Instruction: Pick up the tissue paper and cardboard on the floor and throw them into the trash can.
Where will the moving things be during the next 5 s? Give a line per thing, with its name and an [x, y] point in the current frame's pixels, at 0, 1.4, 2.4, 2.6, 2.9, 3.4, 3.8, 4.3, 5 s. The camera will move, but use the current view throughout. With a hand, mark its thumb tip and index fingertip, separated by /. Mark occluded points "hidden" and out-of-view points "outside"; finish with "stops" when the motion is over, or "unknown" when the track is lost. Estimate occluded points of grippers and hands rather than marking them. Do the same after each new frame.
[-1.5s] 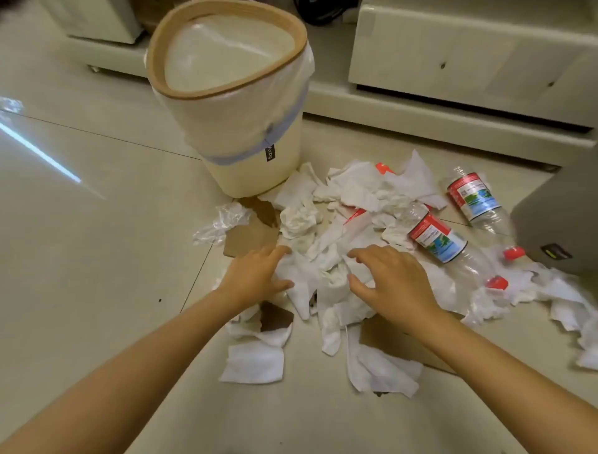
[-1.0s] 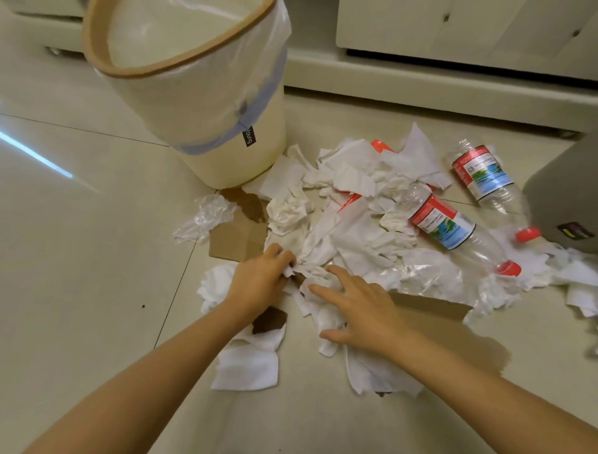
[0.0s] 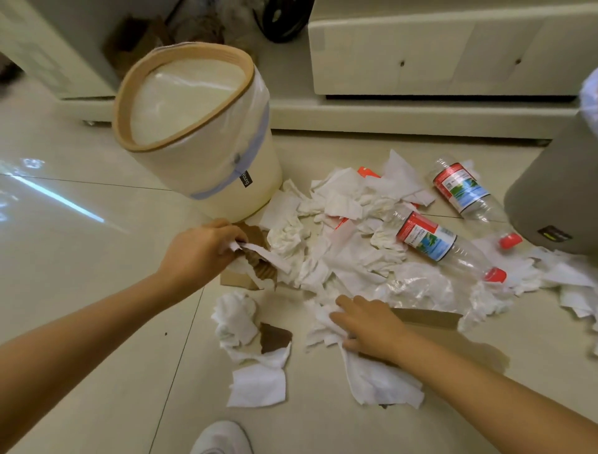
white tissue with brown cardboard scrap: [255, 262] [186, 79] hidden hidden hidden hidden hidden hidden hidden
crumpled white tissue: [326, 321] [236, 135] hidden hidden hidden hidden hidden hidden hidden
crumpled white tissue: [287, 239] [287, 239] [287, 239] [287, 239] [287, 239] [281, 233] [265, 230] [252, 223] [132, 63]
white tissue sheet: [316, 262] [316, 262] [316, 262] [316, 262] [316, 262] [316, 262] [309, 269] [310, 260] [194, 82]
left hand: [242, 252]/[245, 240] [166, 83]/[147, 59] [173, 139]/[167, 121] [249, 207]/[247, 187] [299, 273]/[297, 224] [282, 236]/[285, 224] [276, 230]/[275, 216] [263, 224]/[260, 211] [133, 34]/[114, 18]
right hand: [350, 352]/[343, 325] [256, 157]/[246, 144] [201, 151]/[197, 147] [263, 203]/[257, 201] [306, 235]/[302, 230] [318, 259]/[318, 242] [300, 290]/[308, 262] [306, 243]/[298, 244] [177, 76]/[176, 71]

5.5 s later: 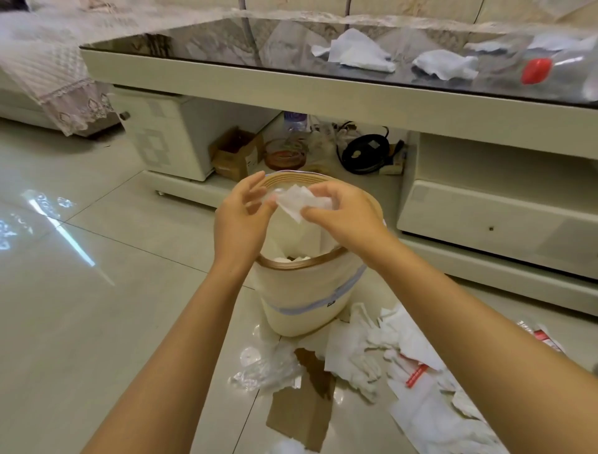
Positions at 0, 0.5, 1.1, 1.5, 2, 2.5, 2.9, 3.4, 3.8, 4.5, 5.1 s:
torn brown cardboard with clear plastic wrap: [303, 403] [303, 403] [303, 403] [315, 397] [310, 396] [308, 402] [316, 409] [331, 383] [349, 274] [323, 247] hidden
crumpled white tissue: [349, 351] [349, 351] [349, 351] [349, 351] [349, 351] [330, 353] [347, 382] [375, 349] [405, 314] [363, 271] [325, 211]
left hand: [278, 192]/[263, 167] [286, 233]/[284, 212] [328, 411]/[299, 351] [327, 417]/[301, 355] [324, 410]/[298, 370] [312, 407]/[305, 359] [318, 412]/[321, 368] [332, 393]/[333, 346] [354, 285]/[341, 230] [303, 224]/[271, 196] [307, 233]/[269, 195]
right hand: [302, 206]/[304, 187] [322, 244]/[317, 228] [364, 382]/[349, 360] [361, 384]/[350, 365] [353, 375]/[343, 341] [346, 374]/[317, 341] [353, 391]/[339, 369] [381, 354]/[372, 340] [397, 322]/[395, 303] [356, 278]/[359, 252] [322, 218]/[324, 202]

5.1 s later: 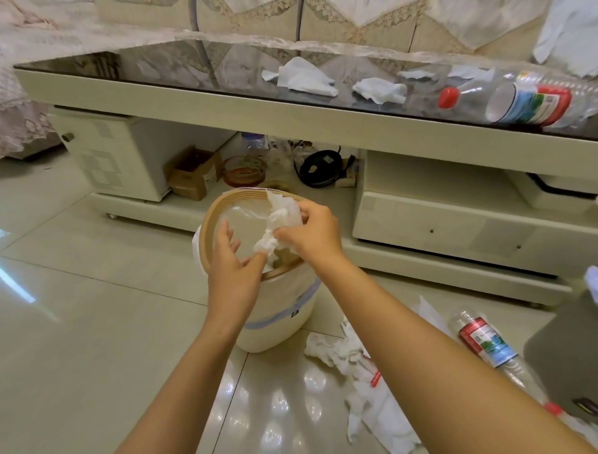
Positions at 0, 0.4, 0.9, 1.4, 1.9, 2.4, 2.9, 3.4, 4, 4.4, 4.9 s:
crumpled white tissue: [279, 225] [284, 243] hidden hidden hidden hidden hidden hidden hidden hidden hidden
bunch of white tissues: [332, 350] [332, 350] [332, 350] [332, 350] [332, 350] [359, 361] [334, 353] [292, 382] [277, 381] [280, 387] [265, 377]
red-edged plastic wrapper with tissue: [376, 378] [376, 378] [376, 378] [376, 378] [376, 378] [376, 378] [373, 369] [349, 391] [328, 392] [315, 402] [345, 371]
left hand: [263, 247]/[224, 213] [268, 250]/[228, 214] [306, 288]/[305, 270] [342, 369]/[342, 337] [333, 362]/[368, 322] [349, 363]/[366, 349] [333, 358]/[337, 340] [292, 387]/[298, 370] [283, 382]/[282, 369] [286, 392]/[284, 378] [271, 380]/[268, 369]
right hand: [277, 232]/[278, 216] [283, 234]/[288, 209] [362, 305]/[358, 299] [406, 361]/[400, 346] [397, 380]/[393, 362] [394, 385]/[391, 370] [401, 374]/[399, 361] [356, 367]/[351, 332] [323, 373]/[320, 345] [315, 420]/[310, 400] [336, 367]/[339, 365]

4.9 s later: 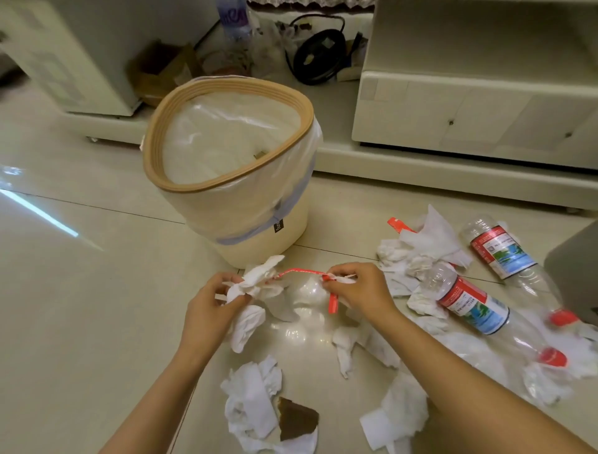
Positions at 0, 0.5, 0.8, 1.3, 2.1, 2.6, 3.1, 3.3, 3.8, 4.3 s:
bunch of white tissues: [250, 290] [251, 197] [197, 67] [215, 164] hidden hidden hidden hidden hidden hidden
red-edged plastic wrapper with tissue: [329, 284] [314, 137] [274, 49] [230, 106] hidden hidden hidden hidden hidden hidden
large crumpled white tissue: [374, 339] [374, 339] [374, 339] [374, 339] [374, 339] [374, 339] [394, 335] [380, 321] [339, 325] [333, 340]
wad of white tissues with cardboard scrap: [416, 248] [416, 248] [416, 248] [416, 248] [416, 248] [416, 248] [416, 248] [416, 248] [416, 248] [402, 262]
left hand: [250, 293]/[246, 283] [247, 186]/[232, 165] [180, 37]/[160, 28] [180, 105]/[161, 85] [304, 191]/[308, 181] [394, 343]/[383, 285] [386, 321]/[384, 307] [372, 307]/[372, 300] [331, 302]/[331, 298] [326, 320]/[331, 317]
right hand: [321, 280]/[324, 278] [305, 133]/[312, 126] [262, 44]/[277, 46] [234, 106]/[247, 82] [350, 240]/[342, 234] [428, 318]/[422, 314] [446, 329]/[438, 322] [439, 332]/[432, 299] [395, 328]/[381, 266] [385, 297]/[381, 264]

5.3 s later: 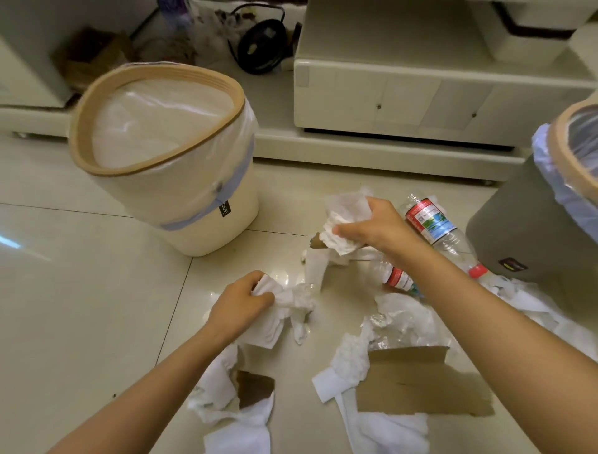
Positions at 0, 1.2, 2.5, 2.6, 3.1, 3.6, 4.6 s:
large crumpled white tissue: [278, 309] [151, 132] hidden hidden hidden hidden hidden
wad of white tissues with cardboard scrap: [343, 227] [286, 164] [152, 138] [152, 138] hidden hidden hidden
white tissues with dark cardboard piece: [235, 398] [235, 398] [235, 398] [235, 398] [235, 398] [242, 403] [243, 345]
left hand: [272, 292]/[275, 289] [119, 86]/[122, 91] [125, 121]/[120, 106] [132, 132]/[131, 115] [242, 349]/[245, 322] outside/[259, 362] [244, 342]/[238, 336]
right hand: [334, 231]/[339, 210] [276, 171]/[279, 139] [152, 126]/[148, 90] [171, 144]/[163, 114] [271, 317]/[260, 304] [302, 369]/[290, 356] [302, 327]/[286, 274]

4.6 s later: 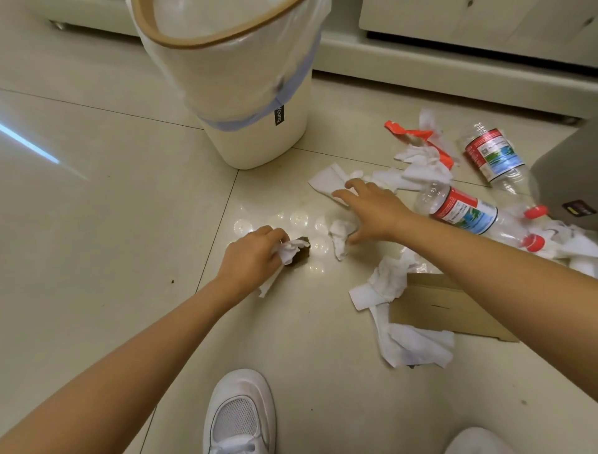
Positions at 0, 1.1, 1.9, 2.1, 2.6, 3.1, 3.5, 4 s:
white tissues with dark cardboard piece: [288, 254] [302, 210] [297, 202] [285, 175] outside [220, 5] hidden hidden
small bunch of white tissues: [338, 185] [369, 185] [345, 186] [341, 155] [325, 48] [309, 47] outside outside
left hand: [293, 249]/[286, 243] [289, 212]/[295, 204] [288, 202]/[292, 195] [274, 177]/[278, 165] outside outside outside outside
right hand: [347, 244]/[334, 192] [368, 193]/[374, 172] [349, 187]/[344, 174] [346, 160]/[342, 144] [330, 46]/[327, 14] [310, 43]/[306, 11] outside outside

